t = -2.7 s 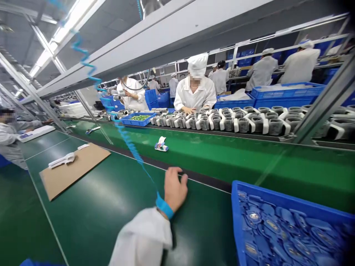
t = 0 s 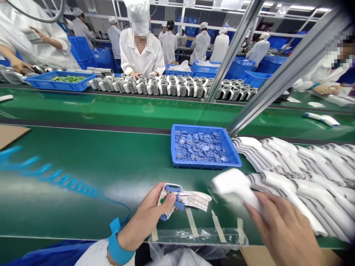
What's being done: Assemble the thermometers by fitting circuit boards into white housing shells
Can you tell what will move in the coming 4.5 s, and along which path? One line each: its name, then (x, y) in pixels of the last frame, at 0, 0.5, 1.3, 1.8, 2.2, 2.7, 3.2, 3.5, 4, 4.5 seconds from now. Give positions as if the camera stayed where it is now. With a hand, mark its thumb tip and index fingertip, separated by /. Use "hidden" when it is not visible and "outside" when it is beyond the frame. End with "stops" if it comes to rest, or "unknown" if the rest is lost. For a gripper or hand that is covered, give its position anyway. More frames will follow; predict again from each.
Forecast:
thermometer body with circuit board: (180, 199) (180, 201) (171, 206) (151, 194) (161, 183) (172, 194) (172, 193) (176, 191) (184, 203) (175, 206)
white housing shell: (239, 189) (184, 212) (169, 209) (155, 196) (162, 183) (173, 196) (173, 195) (177, 192) (186, 205) (175, 204)
small blue plastic cap: hidden hidden hidden hidden (186, 155) (180, 177) (182, 181) (184, 194) (188, 213) (192, 233)
left hand: (175, 192)/(178, 191) (183, 211)/(179, 203) (177, 210)/(175, 203) (144, 199)/(147, 188) (166, 180)/(164, 180) (175, 193)/(174, 186) (175, 193)/(172, 188) (175, 195)/(177, 185) (180, 192)/(175, 191) (166, 184)/(164, 193)
right hand: (241, 207)/(245, 196) (192, 216)/(188, 202) (173, 173)/(174, 195) (190, 147)/(188, 148) (188, 157)/(183, 157) (179, 181)/(178, 166) (180, 185)/(177, 169) (181, 188)/(172, 175) (195, 201)/(188, 193) (178, 199)/(169, 217)

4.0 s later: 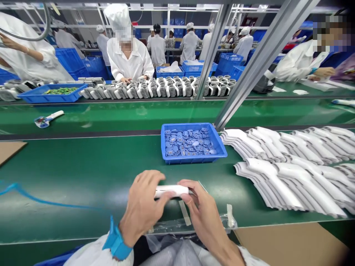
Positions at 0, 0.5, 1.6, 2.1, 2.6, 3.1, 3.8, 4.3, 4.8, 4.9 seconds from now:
thermometer body with circuit board: (171, 191) (161, 194) (132, 133) (156, 108) stops
thermometer body with circuit board: (48, 119) (48, 119) (48, 119) (48, 119) (48, 119) (48, 119) (48, 119) (48, 119) (122, 108) (120, 106)
white housing shell: (172, 192) (161, 192) (132, 133) (156, 108) stops
small blue plastic cap: (176, 200) (181, 218) (148, 120) hidden hidden hidden hidden hidden hidden hidden
left hand: (169, 183)/(166, 183) (156, 177)/(155, 186) (114, 119)/(112, 131) (132, 138)/(121, 137) (141, 143)/(134, 138) (141, 144)/(135, 140) (141, 144)/(137, 139) (120, 133)/(118, 133) (120, 109)/(117, 110) (116, 111)/(116, 111)
right hand: (184, 190)/(178, 184) (169, 190)/(162, 207) (206, 183)/(206, 185) (212, 176)/(207, 167) (172, 180)/(169, 181) (172, 182)/(169, 182) (172, 182)/(169, 183) (172, 183)/(169, 183) (173, 178)/(169, 179) (174, 178)/(170, 180)

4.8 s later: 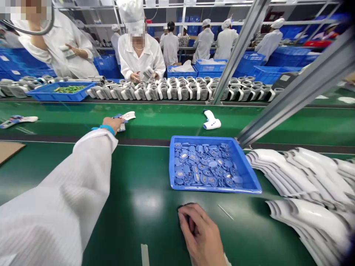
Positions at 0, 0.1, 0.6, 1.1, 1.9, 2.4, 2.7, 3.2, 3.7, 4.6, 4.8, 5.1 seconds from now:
thermometer body with circuit board: (123, 120) (120, 118) outside outside hidden outside hidden hidden outside hidden hidden hidden
left hand: (125, 114)/(122, 114) (119, 117)/(120, 116) (179, 249)/(177, 243) (191, 247)/(183, 231) (200, 251)/(203, 252) outside/(201, 261) outside (192, 264)/(186, 257) (146, 231)/(150, 214) (171, 226)/(170, 204) (172, 231)/(174, 205) (178, 231)/(178, 221)
right hand: (182, 215)/(177, 214) (184, 216)/(178, 217) (192, 247)/(186, 240) (243, 232)/(244, 234) outside/(316, 254) outside (179, 224)/(191, 259) (190, 216)/(189, 245) (193, 159)/(191, 155) (185, 227)/(170, 207) (180, 229)/(167, 207) (192, 226)/(179, 215)

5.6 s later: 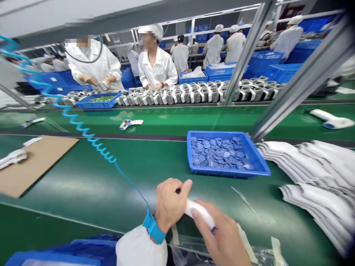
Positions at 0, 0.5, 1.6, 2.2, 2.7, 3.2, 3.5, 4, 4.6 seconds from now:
thermometer body with circuit board: (197, 211) (183, 204) (210, 125) stops
thermometer body with circuit board: (131, 123) (131, 123) (154, 122) (207, 194) (217, 208) (222, 215) (224, 211) (221, 213) hidden
white housing shell: (198, 211) (184, 204) (210, 125) stops
white housing shell: hidden hidden hidden hidden (336, 206) (353, 214) (226, 221) (207, 214) hidden
left hand: (189, 185)/(186, 197) (177, 164)/(174, 181) (153, 126)/(151, 129) (196, 202)/(196, 199) (198, 199)/(198, 202) (210, 212)/(206, 210) (210, 207)/(210, 204) (219, 227)/(209, 211) (208, 223)/(212, 218)
right hand: (201, 209)/(197, 210) (184, 206)/(181, 204) (211, 186)/(205, 181) (201, 189)/(201, 198) (301, 217)/(309, 212) (337, 222)/(350, 218) (248, 227)/(242, 214) (211, 206)/(209, 200) (201, 183)/(206, 207)

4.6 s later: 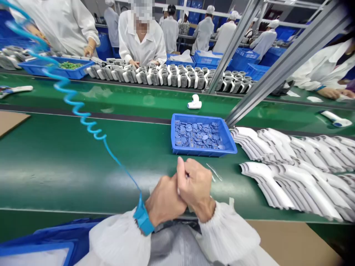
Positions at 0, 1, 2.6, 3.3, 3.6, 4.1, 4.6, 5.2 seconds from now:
thermometer body with circuit board: hidden (178, 181) (181, 161) (176, 185) (175, 183) (153, 132) (183, 88) (183, 88)
white housing shell: hidden (178, 182) (182, 162) (177, 183) (176, 184) (151, 133) (183, 88) (183, 88)
left hand: (183, 191)/(187, 187) (182, 187)/(179, 185) (181, 168)/(178, 168) (155, 163)/(157, 177) (160, 151)/(160, 167) (129, 120)/(121, 131) unknown
right hand: (181, 158)/(184, 178) (179, 156)/(179, 174) (187, 164)/(176, 159) (179, 177)/(173, 193) (165, 186)/(163, 188) (219, 175)/(219, 171) (221, 166)/(217, 159) (201, 180)/(197, 176)

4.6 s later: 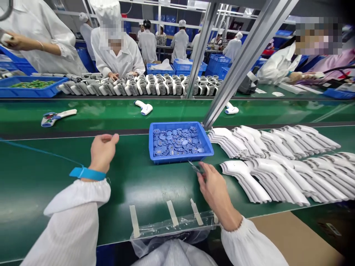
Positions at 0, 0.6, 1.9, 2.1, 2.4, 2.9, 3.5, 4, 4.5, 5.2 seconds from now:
thermometer body with circuit board: (58, 117) (58, 117) (95, 123) (100, 124) (110, 193) (131, 207) (148, 203) (154, 222) (156, 219) (157, 208)
white housing shell: hidden hidden hidden hidden (239, 177) (239, 177) (239, 177) (239, 177) (240, 172) (168, 206)
right hand: (202, 171)/(198, 164) (182, 191)/(178, 186) unknown

